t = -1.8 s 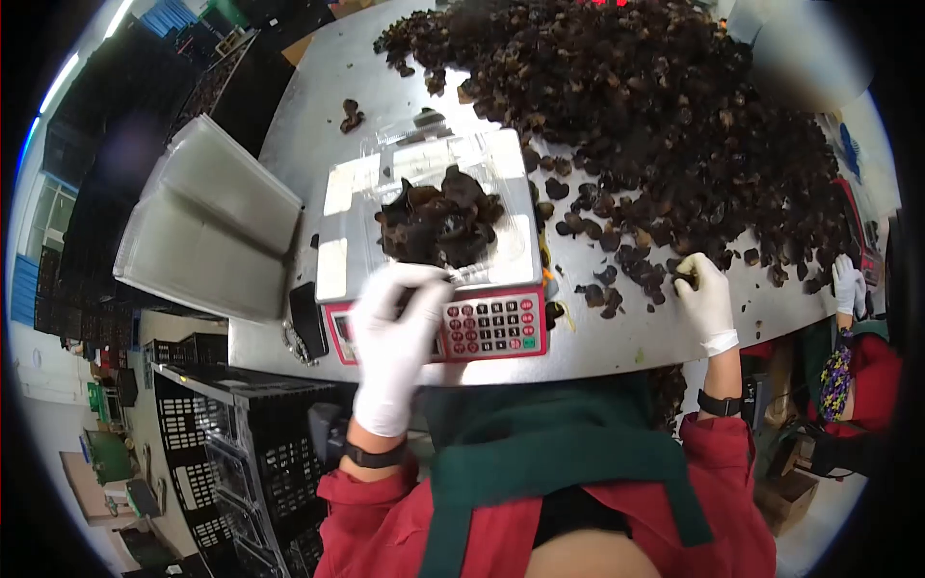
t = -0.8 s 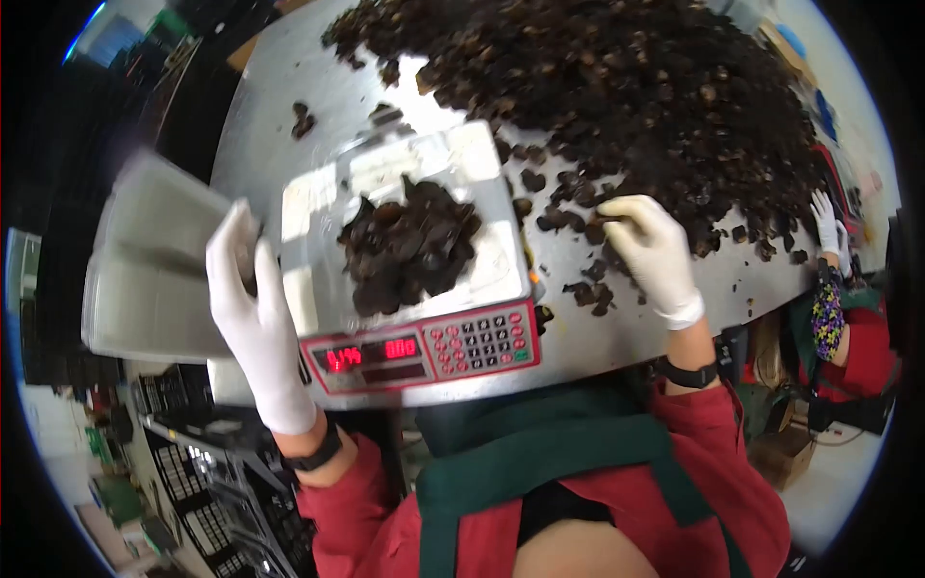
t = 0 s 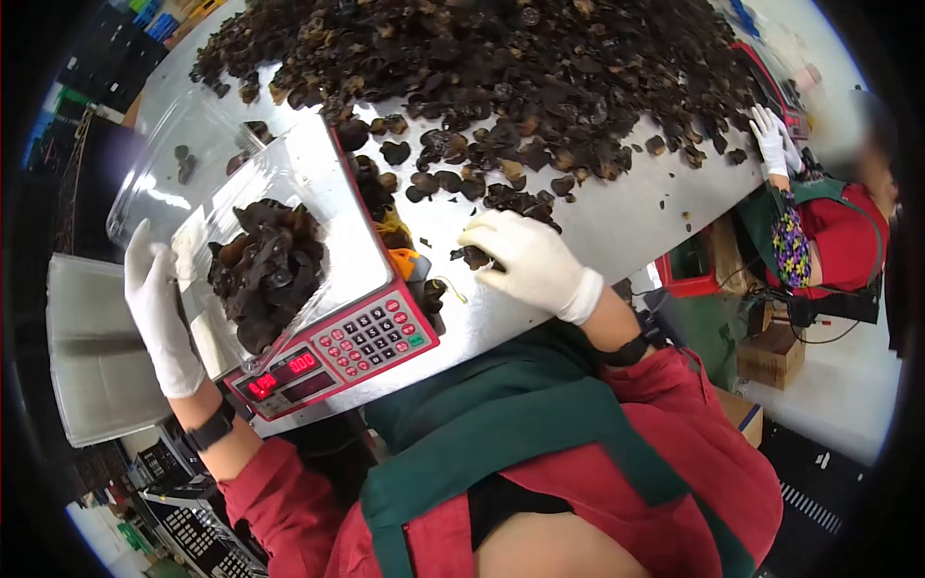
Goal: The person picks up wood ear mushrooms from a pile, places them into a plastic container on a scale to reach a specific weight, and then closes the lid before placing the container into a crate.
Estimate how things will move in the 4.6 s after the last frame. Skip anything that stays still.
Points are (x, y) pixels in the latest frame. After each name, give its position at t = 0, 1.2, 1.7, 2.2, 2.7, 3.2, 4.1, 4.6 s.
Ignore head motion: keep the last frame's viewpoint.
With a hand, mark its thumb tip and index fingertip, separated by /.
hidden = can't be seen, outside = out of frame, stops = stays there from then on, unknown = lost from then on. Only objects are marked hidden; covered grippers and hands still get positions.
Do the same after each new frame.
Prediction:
clear plastic clamshell container: (257, 260) (257, 260) (257, 260) (257, 260) (255, 253) (271, 274) (271, 276) (301, 278)
left hand: (160, 248)/(149, 222) (160, 276)/(147, 248) (160, 284)/(148, 253) (161, 274)/(150, 246) (153, 269)/(147, 242) (224, 372)/(205, 320) (250, 376)/(243, 355) (272, 382)/(242, 343)
right hand: (485, 262)/(471, 241) (406, 179)/(399, 170) (482, 206)/(468, 197) (514, 213)/(500, 187) (480, 170)/(474, 162) (346, 271)/(314, 203) (336, 225)/(326, 199) (372, 284)/(354, 245)

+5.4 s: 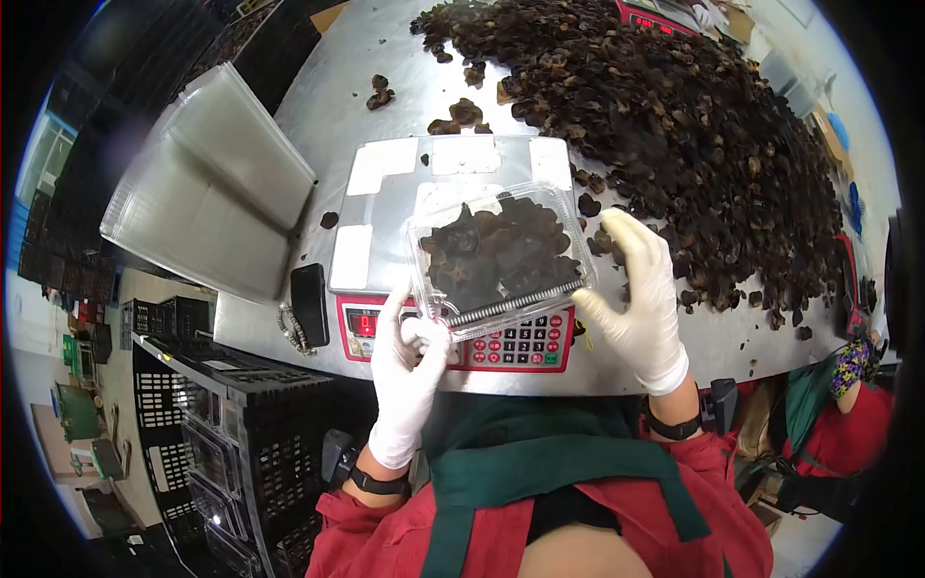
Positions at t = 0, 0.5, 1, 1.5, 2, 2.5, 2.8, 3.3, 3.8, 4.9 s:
clear plastic clamshell container: (500, 259) (498, 256) (497, 259) (497, 262) (493, 257) (499, 263) (506, 261) (516, 267) (309, 467) hidden
left hand: (448, 335)/(404, 282) (450, 326)/(423, 284) (431, 272)/(425, 256) (441, 278)/(433, 270) (434, 271)/(435, 247) (377, 286)/(383, 286) (451, 341)/(408, 282) (433, 382)/(397, 310) (231, 559)/(200, 441) (127, 181)/(127, 176)
right hand: (572, 295)/(594, 222) (480, 325)/(477, 240) (488, 256)/(494, 212) (482, 263)/(495, 219) (486, 260)/(497, 216) (478, 364)/(453, 283) (573, 254)/(572, 216) (602, 283)/(578, 251) (342, 443)/(316, 384) (698, 313)/(691, 292)

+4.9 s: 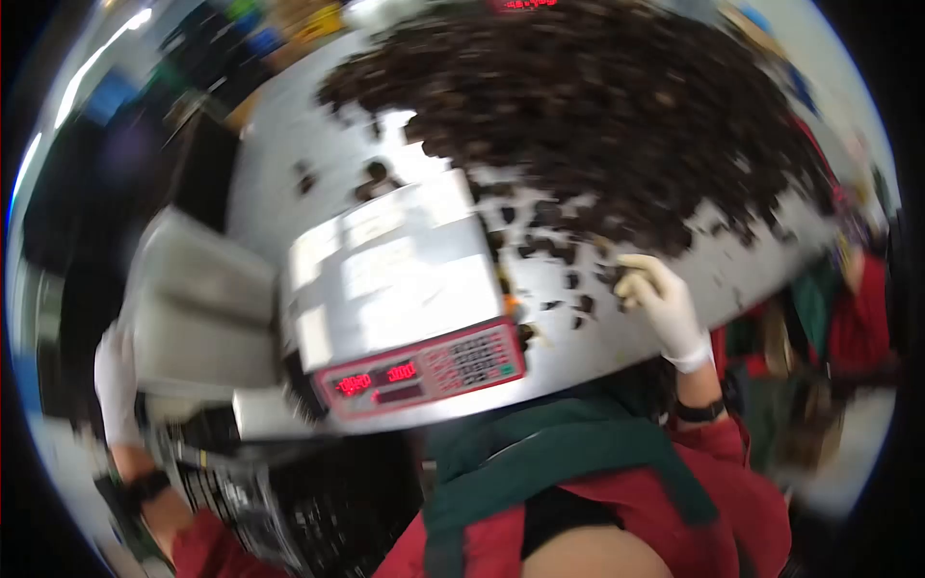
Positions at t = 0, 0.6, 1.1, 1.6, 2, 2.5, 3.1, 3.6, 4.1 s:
clear plastic clamshell container: hidden hidden (280, 239) (363, 269) (368, 269) (381, 276) (380, 265) (405, 259) (412, 257)
left hand: (124, 333)/(123, 327) (113, 301)/(120, 314) (274, 322)/(273, 313) (384, 341)/(377, 304) (383, 338)/(369, 295) (375, 346)/(369, 308) (407, 326)/(394, 293) (447, 301)/(417, 257) (454, 294)/(428, 253)
right hand: (634, 279)/(621, 261) (623, 260)/(619, 243) (481, 238)/(475, 206) (487, 170)/(485, 159) (511, 185)/(503, 171) (588, 215)/(593, 200) (670, 217)/(668, 211) (659, 190)/(660, 165) (666, 233)/(666, 210)

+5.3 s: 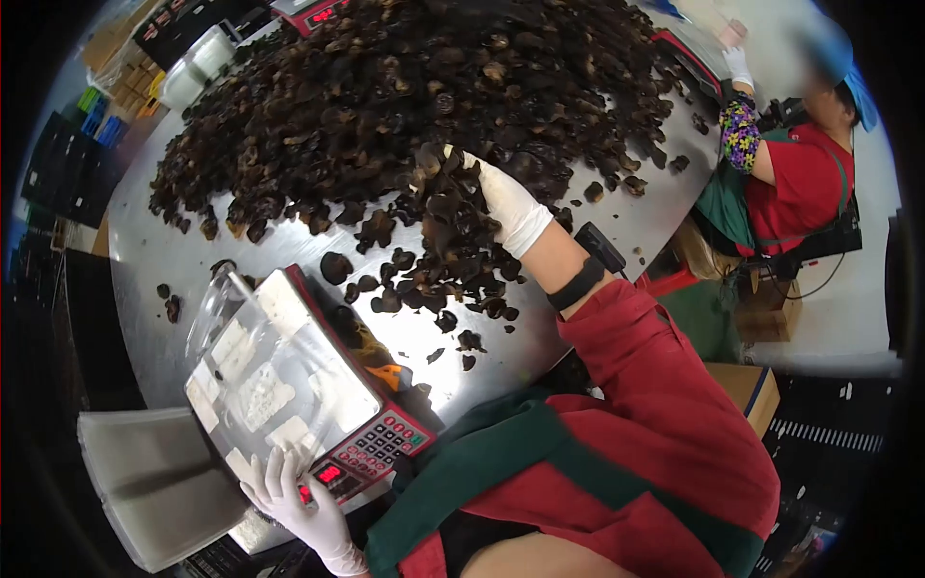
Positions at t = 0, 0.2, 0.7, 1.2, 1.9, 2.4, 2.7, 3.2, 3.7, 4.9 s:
handful of wood ear mushrooms: (454, 199) (410, 226) (266, 380) (284, 395) stops
single dark wood ear mushroom: hidden hidden hidden (287, 434) (278, 420) (317, 417) (375, 400) (407, 402) hidden hidden
left hand: (301, 487)/(286, 457) (308, 499)/(275, 454) (245, 449)/(200, 422) (249, 454)/(221, 429) (277, 418)/(268, 403) (309, 432)/(292, 411) (367, 422)/(355, 418) (395, 420)/(395, 418) (266, 434)/(256, 428) (275, 443)/(265, 426)
right hand: (453, 149)/(426, 163) (399, 174)/(374, 200) (243, 416)/(222, 404) (329, 308)/(310, 297) (475, 276)/(461, 273) (389, 408)/(358, 391) (388, 415)/(366, 394) (410, 405)/(398, 398) (527, 243)/(524, 216) (448, 173)/(456, 177)

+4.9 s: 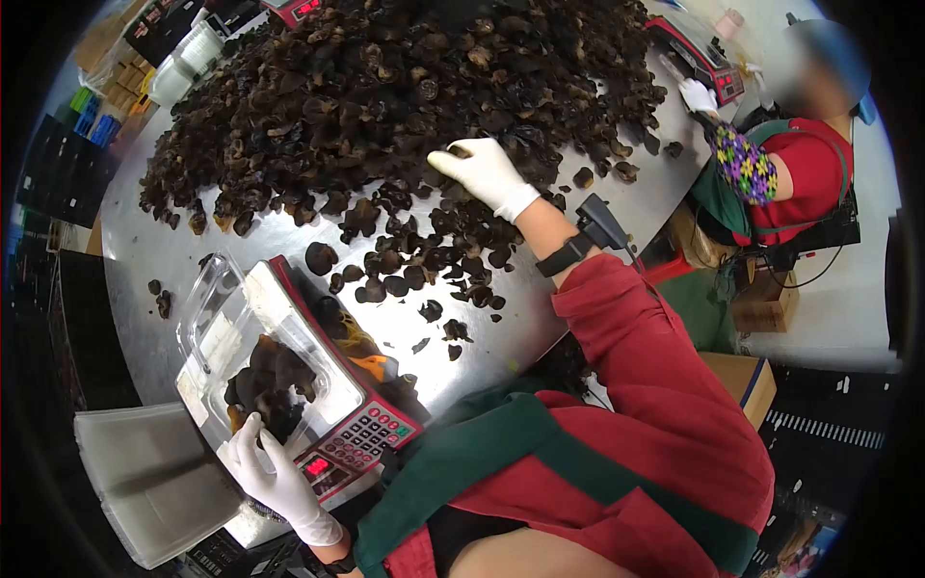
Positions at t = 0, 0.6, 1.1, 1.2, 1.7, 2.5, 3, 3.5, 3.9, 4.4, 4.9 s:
handful of wood ear mushrooms: (451, 166) (308, 264) (254, 391) (265, 398) (272, 386) (272, 386) (272, 386) (272, 386) (272, 386) hidden hidden
handful of wood ear mushrooms: hidden hidden hidden hidden hidden (459, 234) (425, 227) (397, 244) (292, 310) (272, 375) (278, 372)
left hand: (260, 436)/(251, 420) (240, 447)/(222, 435) (239, 434)/(223, 423) (246, 437)/(232, 426) (248, 442)/(213, 411) (243, 439)/(209, 416) (200, 510)/(170, 502) (260, 443)/(220, 417) (259, 438)/(220, 420) (286, 431)/(271, 421) (254, 454)/(244, 456)
right hand: (430, 159)/(439, 164) (246, 216)/(251, 268) (242, 415)/(224, 401) (273, 412)/(229, 399) (423, 252)/(410, 236) (454, 232)/(443, 218) (407, 234)/(405, 230) (348, 236)/(343, 239) (223, 322)/(224, 327) (231, 396)/(227, 388) (276, 435)/(252, 421)

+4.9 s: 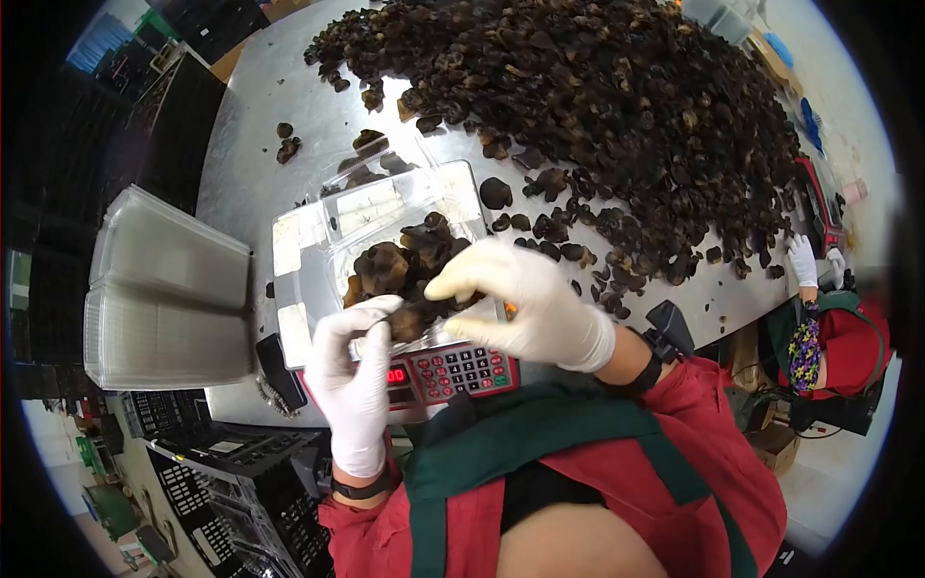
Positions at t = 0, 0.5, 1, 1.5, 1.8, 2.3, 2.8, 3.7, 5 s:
single brown wood ear mushroom: (409, 321) (448, 327) (461, 332) (569, 349) (685, 367) hidden hidden hidden hidden
small handful of wood ear mushrooms: hidden hidden hidden hidden hidden (550, 204) (585, 186) (538, 258) (403, 240)
left hand: (385, 327)/(376, 322) (442, 348)/(418, 320) (455, 349)/(433, 327) (528, 379)/(539, 328) (405, 321)/(407, 276) (405, 300)/(385, 251) (411, 295)/(388, 246) (475, 309)/(486, 251) (243, 324)/(220, 291)
right hand: (453, 316)/(446, 287) (469, 334)/(467, 304) (481, 343)/(470, 311) (576, 363)/(573, 339) (690, 367)/(686, 349) (556, 219)/(547, 204) (580, 185)/(579, 171) (538, 216)/(512, 263) (427, 255)/(415, 222)

